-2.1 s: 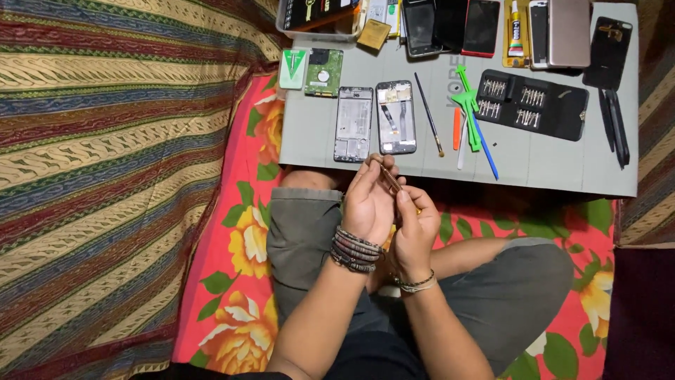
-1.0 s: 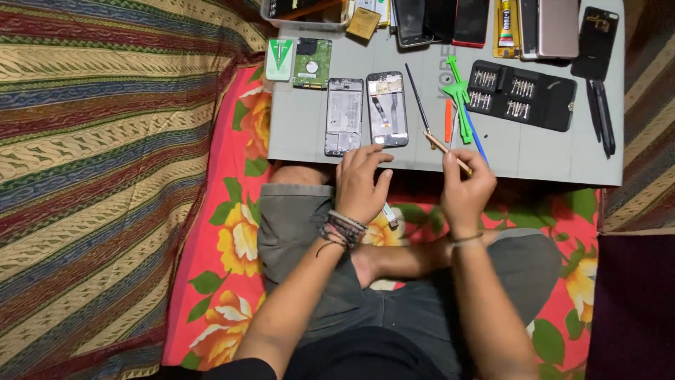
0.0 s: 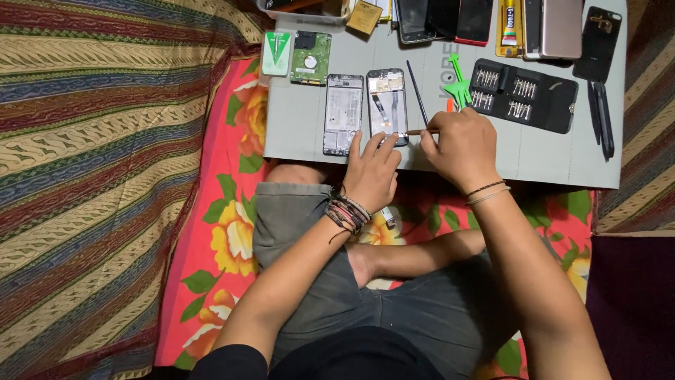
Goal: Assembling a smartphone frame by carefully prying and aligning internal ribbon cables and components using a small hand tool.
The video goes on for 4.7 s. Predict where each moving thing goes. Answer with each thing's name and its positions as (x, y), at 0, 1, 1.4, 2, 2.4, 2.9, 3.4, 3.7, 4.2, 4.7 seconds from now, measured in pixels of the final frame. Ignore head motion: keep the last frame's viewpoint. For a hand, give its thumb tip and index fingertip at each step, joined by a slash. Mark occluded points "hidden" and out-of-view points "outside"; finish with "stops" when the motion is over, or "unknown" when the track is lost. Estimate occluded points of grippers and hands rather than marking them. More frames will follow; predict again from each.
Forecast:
copper-colored precision screwdriver: (427, 132) (433, 135) (433, 146) (432, 146) (434, 146) (431, 152) (429, 152) (422, 162) (422, 165) (424, 171)
left hand: (392, 172)/(394, 159) (394, 172)/(394, 160) (394, 174)/(393, 161) (395, 174)/(393, 161) (396, 173)/(395, 159) (399, 138)/(395, 127) (388, 129)/(395, 130) (377, 130)/(387, 129) (382, 138)/(391, 134) (375, 142)/(388, 140)
right hand: (426, 131)/(435, 132) (434, 142)/(435, 133) (430, 150)/(431, 144) (428, 150)/(429, 145) (430, 150)/(431, 145) (430, 158)/(434, 151) (427, 155)/(431, 150) (422, 166)/(427, 161) (423, 170)/(426, 164) (427, 176)/(431, 173)

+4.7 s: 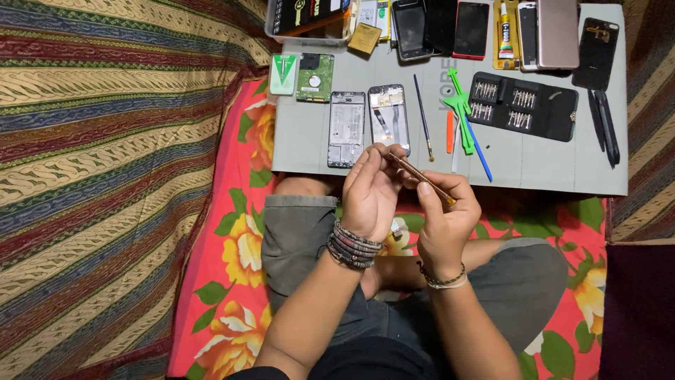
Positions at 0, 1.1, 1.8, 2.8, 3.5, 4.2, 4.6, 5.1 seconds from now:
copper-colored precision screwdriver: (420, 177) (417, 188) (410, 190) (406, 195) (404, 190) (434, 146) (425, 141) (420, 140)
left hand: (372, 151)/(384, 149) (375, 163)/(378, 162) (373, 169)/(375, 173) (373, 175)/(376, 176) (387, 174)/(392, 173) (392, 187)/(400, 159) stops
right hand: (423, 182)/(426, 179) (414, 188)/(422, 186) (407, 194)/(406, 190) (407, 201)/(418, 195) (416, 194)/(406, 193) (428, 150)/(432, 146) (420, 141)/(424, 139) (420, 141)/(423, 140)

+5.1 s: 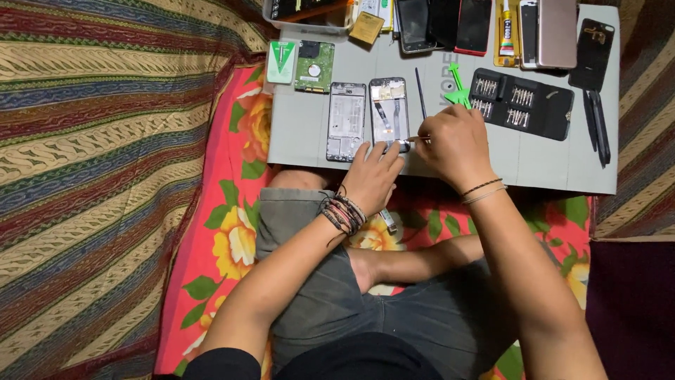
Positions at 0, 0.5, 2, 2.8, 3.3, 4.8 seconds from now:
copper-colored precision screwdriver: (423, 138) (409, 131) hidden hidden hidden (438, 159)
left hand: (391, 183)/(398, 158) (392, 182)/(395, 160) (392, 183)/(396, 158) (395, 184)/(395, 158) (394, 185)/(394, 159) (380, 159)/(375, 140)
right hand: (423, 139)/(426, 137) (416, 123)/(427, 122) (415, 122)/(421, 122) (412, 120)/(417, 121) (415, 127)/(423, 123) (440, 174)/(446, 155)

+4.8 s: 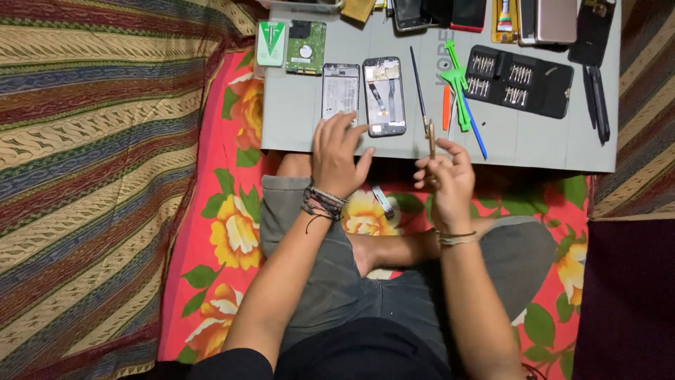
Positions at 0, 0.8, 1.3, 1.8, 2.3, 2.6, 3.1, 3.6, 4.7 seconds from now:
copper-colored precision screwdriver: (431, 148) (367, 144) (355, 128) (369, 138) (382, 153) (382, 160) (386, 164) (386, 164) (412, 128)
left hand: (372, 148)/(367, 129) (327, 130)/(324, 126) (332, 133)/(327, 128) (328, 127)/(327, 120) (346, 135)/(355, 124) (349, 141)/(356, 132) (352, 144)/(357, 139) (353, 143)/(359, 141) (378, 167)/(373, 162)
right hand: (433, 162)/(440, 143) (374, 154)/(367, 140) (360, 138)/(354, 122) (376, 150)/(373, 133) (397, 170)/(395, 151) (397, 176)/(394, 159) (401, 180)/(397, 163) (403, 181)/(402, 163) (410, 135)/(409, 124)

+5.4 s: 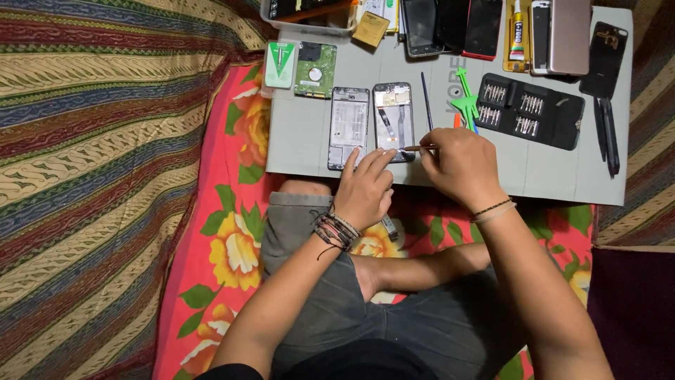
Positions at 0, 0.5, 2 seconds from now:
right hand: (427, 154)/(428, 145) (431, 151)/(434, 146) (437, 147)/(438, 162)

